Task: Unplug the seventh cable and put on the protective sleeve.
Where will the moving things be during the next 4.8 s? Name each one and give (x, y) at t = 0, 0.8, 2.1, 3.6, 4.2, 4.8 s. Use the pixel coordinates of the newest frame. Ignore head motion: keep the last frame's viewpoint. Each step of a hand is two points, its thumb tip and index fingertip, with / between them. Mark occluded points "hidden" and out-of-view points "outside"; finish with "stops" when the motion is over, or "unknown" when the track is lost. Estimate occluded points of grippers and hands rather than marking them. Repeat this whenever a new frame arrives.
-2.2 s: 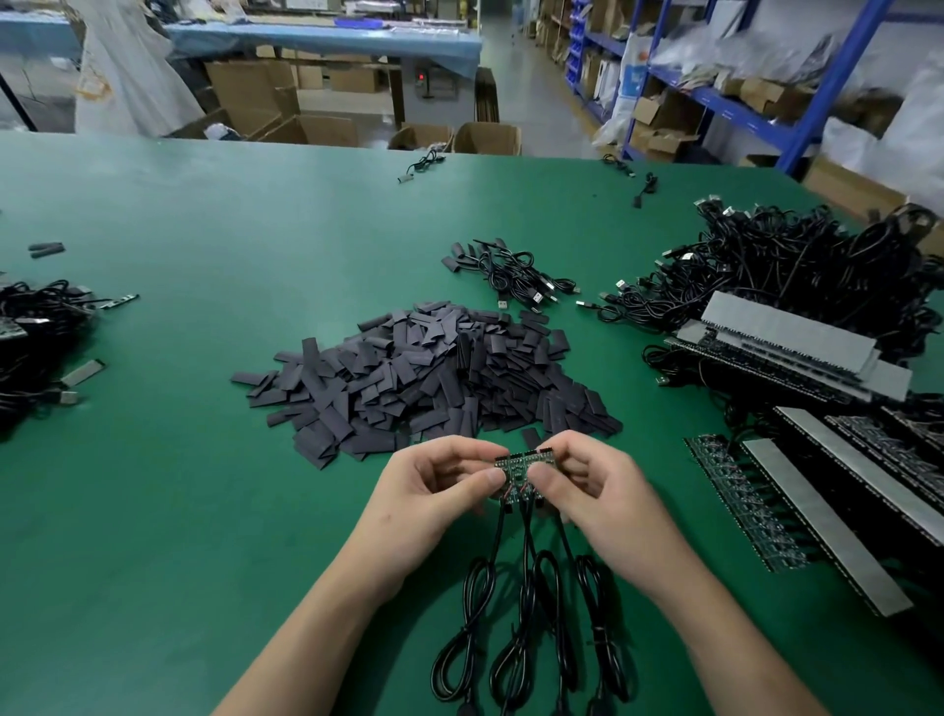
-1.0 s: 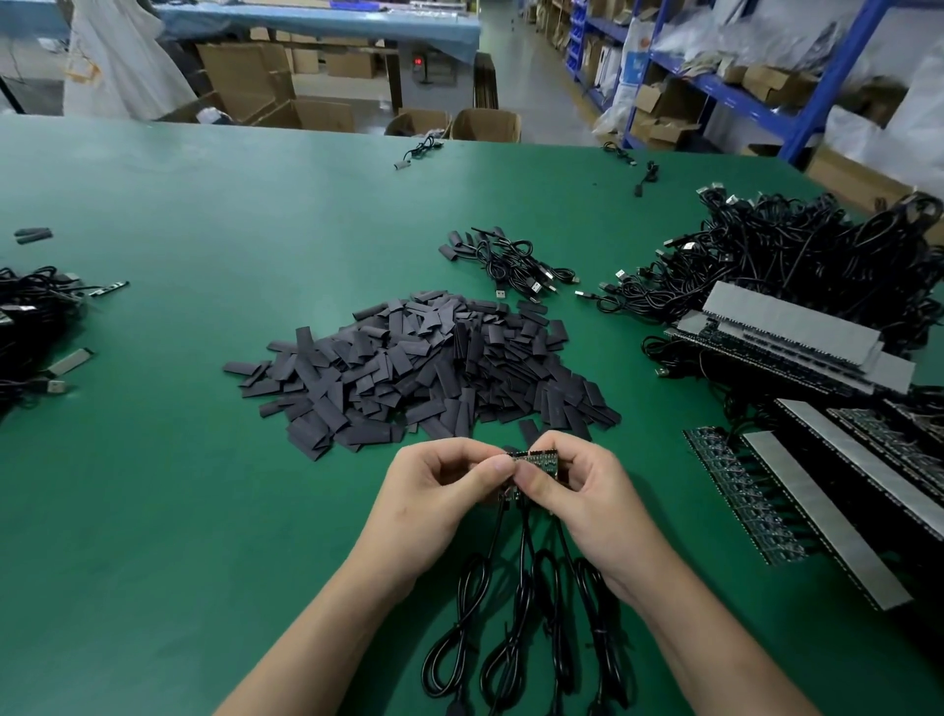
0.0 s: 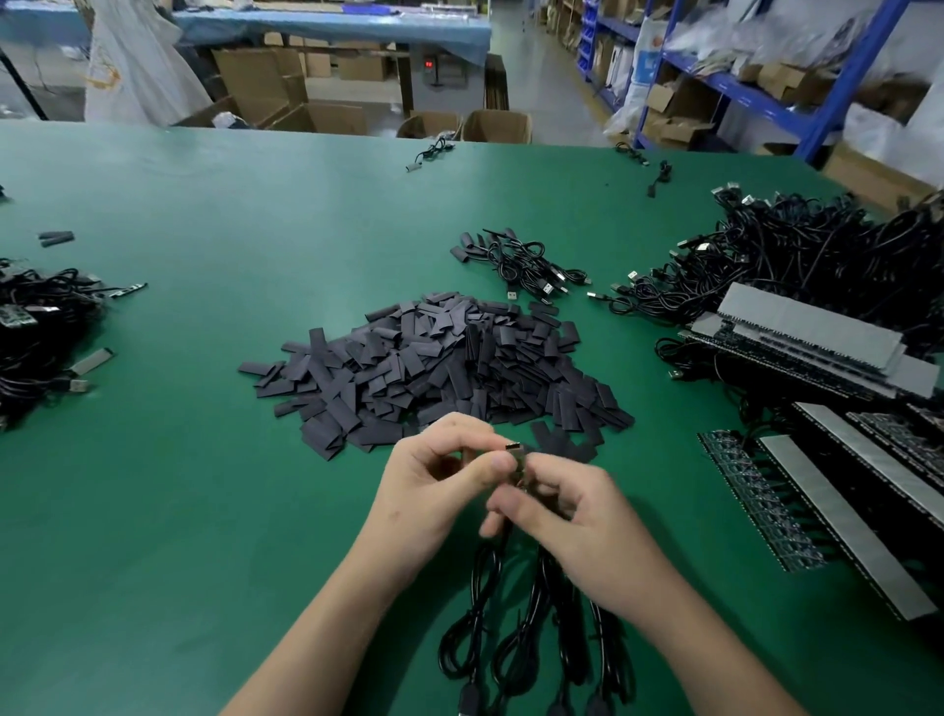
black USB cable with small circuit board: (470, 613) (639, 579) (624, 589) (646, 604) (629, 588) (647, 576)
black USB cable with small circuit board: (611, 642) (600, 624) stops
flat black protective sleeve: hidden hidden (517, 466) (511, 477) (501, 469) (520, 486)
left hand: (506, 452)/(510, 454) (533, 467)/(538, 429) (529, 478)/(529, 440) (514, 482)/(526, 453) (511, 475)/(514, 453) (527, 488)/(530, 467)
right hand: (491, 490)/(484, 507) (561, 438)/(545, 475) (547, 449)/(542, 481) (543, 471)/(557, 517) (546, 477)/(556, 500) (547, 492)/(547, 517)

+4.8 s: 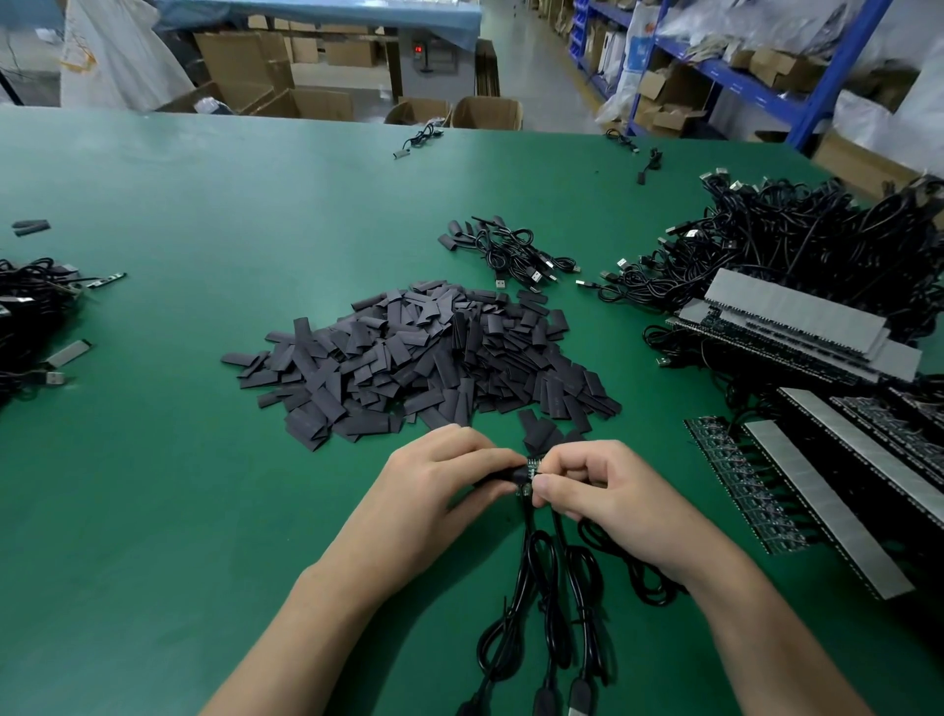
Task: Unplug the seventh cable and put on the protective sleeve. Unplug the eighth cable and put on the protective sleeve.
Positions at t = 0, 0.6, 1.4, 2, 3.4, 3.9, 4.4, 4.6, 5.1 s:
black USB cable with small circuit board: (631, 561) (618, 569) (597, 556) (595, 555) (577, 398) (519, 236) (505, 244) hidden hidden
black USB cable with small circuit board: (509, 617) (509, 617) (509, 617) (509, 617) (509, 617) (509, 617) (521, 559) (507, 571) (495, 620)
black USB cable with small circuit board: (550, 593) (550, 593) (550, 593) (550, 593) (550, 593) (550, 593) (550, 572) (538, 573) (536, 596)
black USB cable with small circuit board: (587, 608) (587, 608) (587, 608) (587, 608) (587, 608) (587, 608) (585, 575) (579, 577) (576, 596)
flat black protective sleeve: (506, 474) (512, 465) (507, 435) (506, 432) (531, 297) (483, 200) (467, 216) hidden hidden
left hand: (513, 476)/(516, 455) (516, 470)/(518, 437) (507, 459)/(490, 409) (475, 428)/(481, 406) (554, 498)/(529, 450) (554, 508)/(528, 444) (536, 480)/(520, 449) (516, 460)/(507, 430) (499, 459)/(498, 451)
right hand: (532, 479)/(533, 504) (528, 471)/(526, 497) (526, 456)/(510, 477) (521, 453)/(509, 478) (564, 393)/(565, 422) (513, 231)/(527, 253) (525, 237)/(519, 228) (514, 301)/(509, 304) (507, 459)/(506, 466)

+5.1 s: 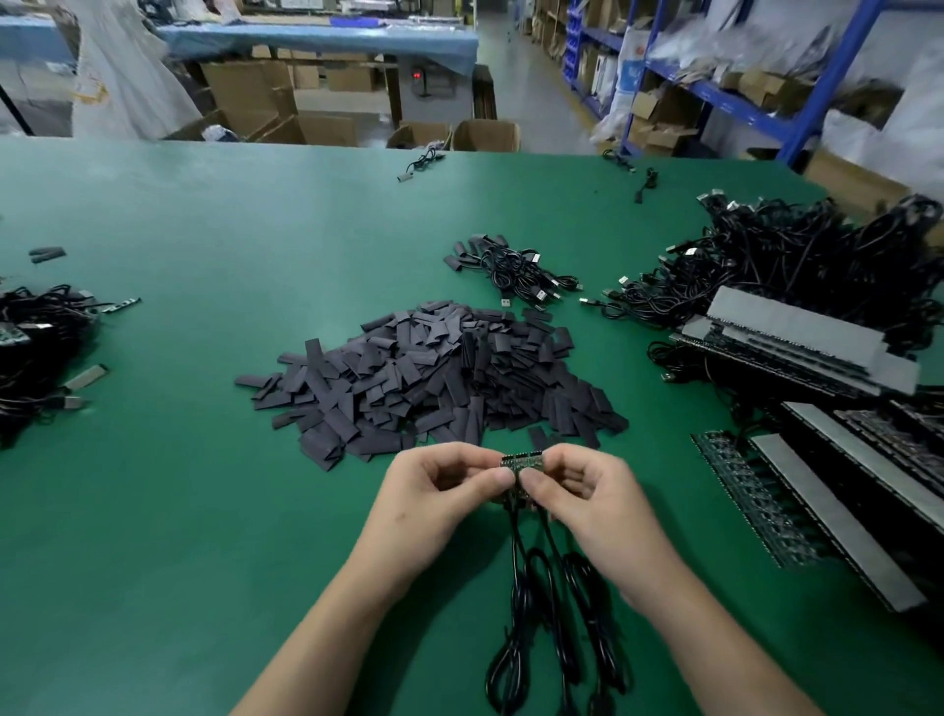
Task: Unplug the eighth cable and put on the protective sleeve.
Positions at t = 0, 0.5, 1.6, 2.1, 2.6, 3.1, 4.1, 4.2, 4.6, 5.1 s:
black USB cable with small circuit board: (515, 638) (513, 637) (666, 549) (655, 596) (660, 605) (660, 606) (668, 610) (667, 606) (667, 604) (666, 597)
black USB cable with small circuit board: (553, 613) (551, 621) (513, 635) stops
flat black protective sleeve: hidden hidden (378, 446) (477, 469) (489, 486) (489, 500) (504, 488) (500, 491) (509, 496) (511, 493)
left hand: (513, 476)/(511, 469) (508, 468)/(518, 469) (403, 451)/(397, 434) (497, 480)/(497, 460) (512, 501)/(510, 478) (524, 516)/(521, 493) (513, 499)/(521, 469) (513, 503)/(517, 477) (525, 504)/(528, 480) (520, 498)/(525, 478)
right hand: (520, 476)/(518, 483) (520, 473)/(516, 479) (622, 439)/(601, 470) (535, 486)/(534, 522) (533, 498)/(552, 533) (527, 507)/(562, 546) (536, 497)/(525, 515) (538, 492)/(535, 503) (539, 491)/(537, 510) (545, 495)/(534, 515)

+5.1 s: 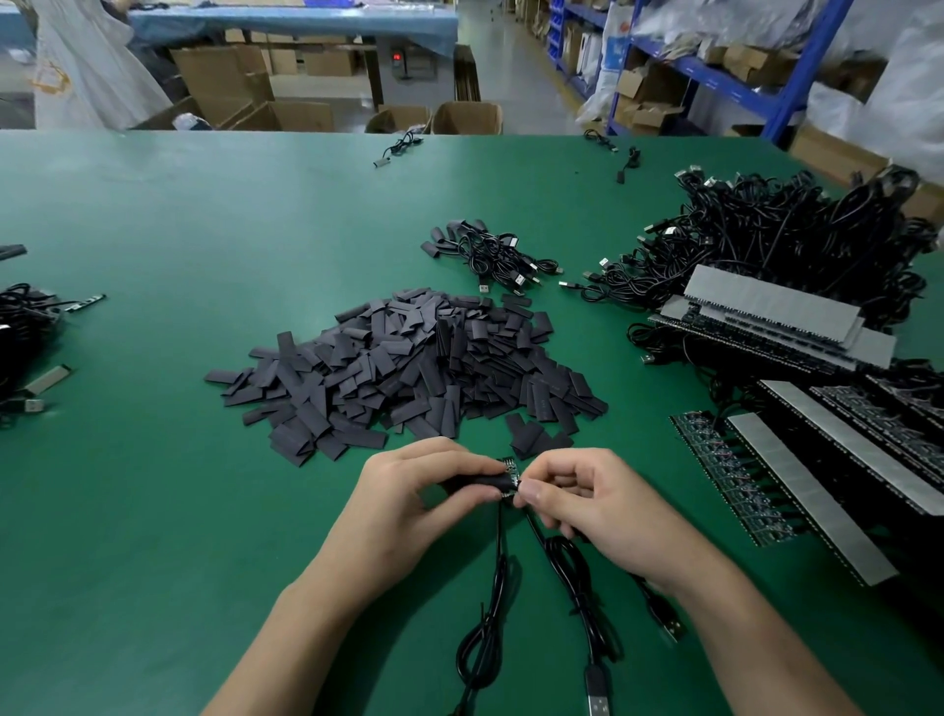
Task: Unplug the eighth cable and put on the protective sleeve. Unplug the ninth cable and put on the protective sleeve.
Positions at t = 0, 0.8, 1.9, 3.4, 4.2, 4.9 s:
black USB cable with small circuit board: (637, 582) (615, 563) (590, 561) (500, 209) hidden hidden
black USB cable with small circuit board: (485, 627) (485, 627) (485, 627) (485, 572) (471, 615) (473, 611)
black USB cable with small circuit board: (580, 595) (580, 595) (580, 595) (558, 565) (559, 572) (576, 586)
flat black protective sleeve: (484, 483) (492, 453) (494, 445) (455, 193) hidden hidden
left hand: (493, 487)/(498, 466) (477, 461)/(466, 427) (471, 447)/(476, 426) (513, 487)/(504, 448) (480, 459)/(480, 443) (480, 450)/(487, 454)
right hand: (518, 484)/(509, 503) (519, 472)/(503, 487) (505, 470)/(504, 495) (498, 217)/(506, 209) (491, 454)/(494, 460) (501, 464)/(514, 487)

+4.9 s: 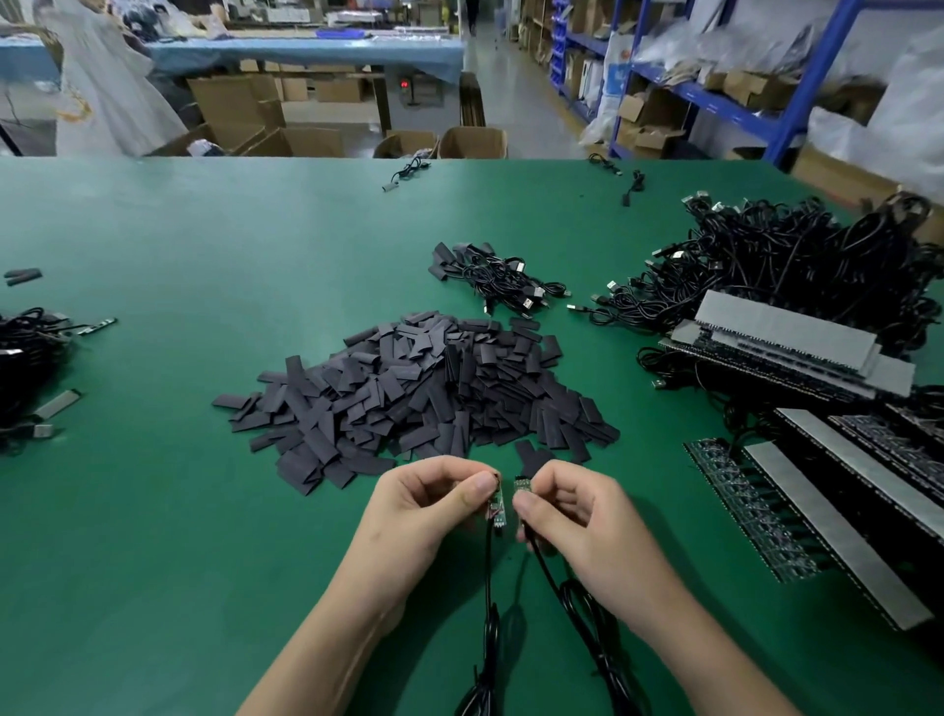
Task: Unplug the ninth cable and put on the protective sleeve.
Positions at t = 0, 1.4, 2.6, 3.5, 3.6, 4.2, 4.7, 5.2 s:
black USB cable with small circuit board: (487, 657) (613, 626) (629, 635) (632, 642) (634, 642) (634, 648) (636, 651) (627, 634)
flat black protective sleeve: hidden (464, 482) (479, 489) (487, 499) (486, 499) (482, 513) (484, 520) (492, 514)
left hand: (492, 481)/(498, 484) (482, 485)/(474, 484) (498, 506)/(494, 481) (503, 509)/(501, 488) (502, 511)/(501, 489) (507, 520)/(505, 498) (506, 534)/(509, 510) (515, 520)/(513, 502)
right hand: (512, 495)/(526, 519) (508, 511)/(517, 519) (539, 485)/(543, 520) (531, 496)/(548, 533) (533, 497)/(547, 533) (526, 503)/(542, 536) (533, 508)/(542, 538) (526, 503)/(526, 537)

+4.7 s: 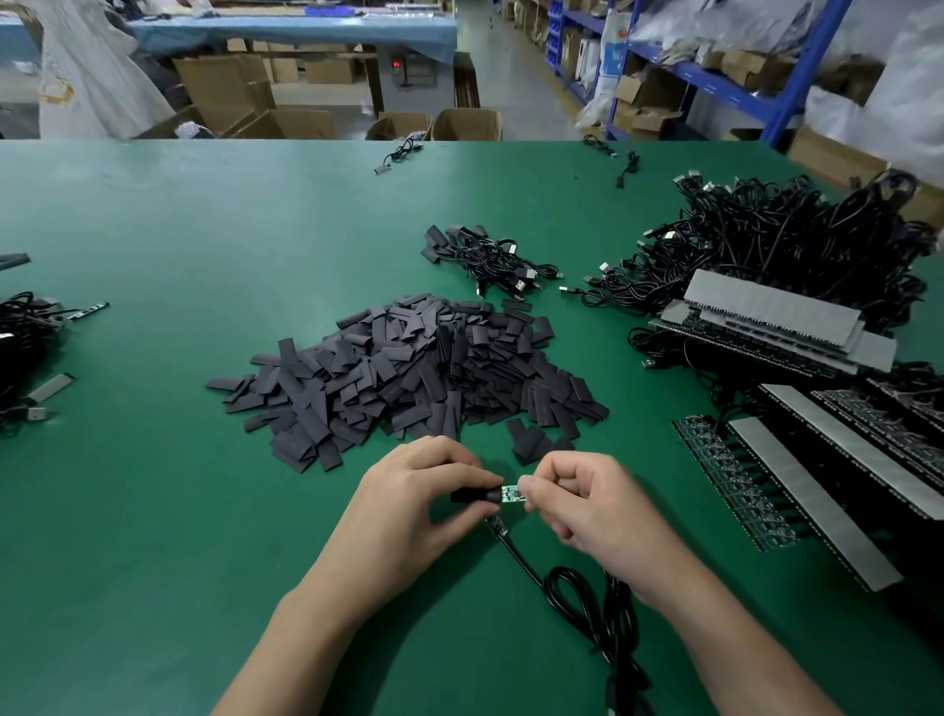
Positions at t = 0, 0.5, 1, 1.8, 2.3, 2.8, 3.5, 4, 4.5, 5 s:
black USB cable with small circuit board: (618, 613) (610, 598) (613, 603) (617, 612) (615, 612) (604, 587) (592, 591) (576, 576) (573, 578) (574, 585)
flat black protective sleeve: (475, 495) (482, 487) (486, 494) (492, 497) (495, 498) (490, 454) (497, 457) (498, 451) (494, 453) (484, 451)
left hand: (496, 507)/(499, 485) (504, 493)/(503, 477) (507, 498)/(507, 480) (508, 499)/(505, 482) (509, 501)/(506, 483) (484, 468)/(466, 426) (475, 459)/(475, 435) (502, 474)/(482, 431) (495, 478)/(482, 434) (478, 444)/(467, 436)
right hand: (522, 481)/(531, 510) (515, 477)/(516, 509) (514, 491)/(520, 519) (517, 490)/(519, 520) (514, 492)/(519, 523) (520, 478)/(517, 506) (513, 476)/(511, 508) (511, 475)/(508, 505) (510, 477)/(510, 504) (498, 489)/(493, 498)

